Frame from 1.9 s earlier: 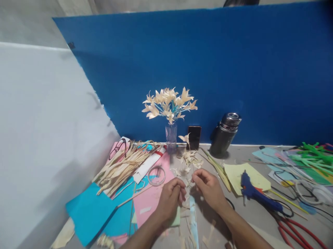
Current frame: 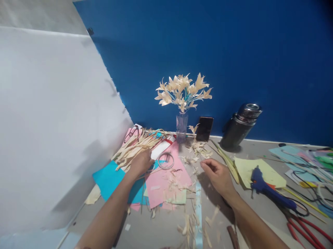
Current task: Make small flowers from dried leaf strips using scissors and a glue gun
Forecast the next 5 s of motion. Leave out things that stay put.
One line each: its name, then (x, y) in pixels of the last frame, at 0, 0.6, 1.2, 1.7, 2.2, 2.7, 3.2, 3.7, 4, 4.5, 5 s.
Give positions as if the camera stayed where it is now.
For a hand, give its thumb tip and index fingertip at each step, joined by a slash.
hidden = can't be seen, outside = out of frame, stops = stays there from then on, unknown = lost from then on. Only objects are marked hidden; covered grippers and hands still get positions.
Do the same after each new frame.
small dried-leaf flower on a thin wire stem: (194, 129) (191, 131) (190, 131) (193, 130) (183, 137) (174, 143) (186, 159) (167, 154) hidden hidden hidden
left hand: (152, 159)/(151, 156) (149, 153)/(149, 152) (144, 149)/(145, 152) (143, 154)/(143, 153) (189, 162)/(189, 160) (189, 163)/(189, 160) (185, 162)/(185, 174) (179, 157)/(183, 160) (183, 162)/(186, 165) (159, 154)/(159, 160) (165, 168)/(168, 169)
right hand: (202, 163)/(202, 167) (201, 164)/(201, 168) (201, 164)/(201, 168) (202, 165)/(201, 166) (196, 170)/(196, 173) (194, 171)/(193, 175) (193, 174)/(193, 177) (193, 175)/(193, 177) (190, 178)/(189, 181) (196, 173)/(195, 176) (202, 169)/(201, 171)

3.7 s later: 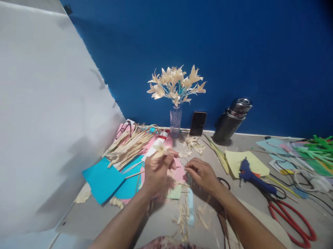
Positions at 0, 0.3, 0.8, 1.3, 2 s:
left hand: (172, 152)/(176, 155) (176, 156)/(179, 159) (152, 149)/(152, 155) (159, 163)/(161, 164) (185, 174)/(185, 171)
right hand: (186, 169)/(186, 171) (184, 172)/(183, 175) (189, 167)/(188, 170) (195, 163)/(194, 165) (195, 166)/(193, 166)

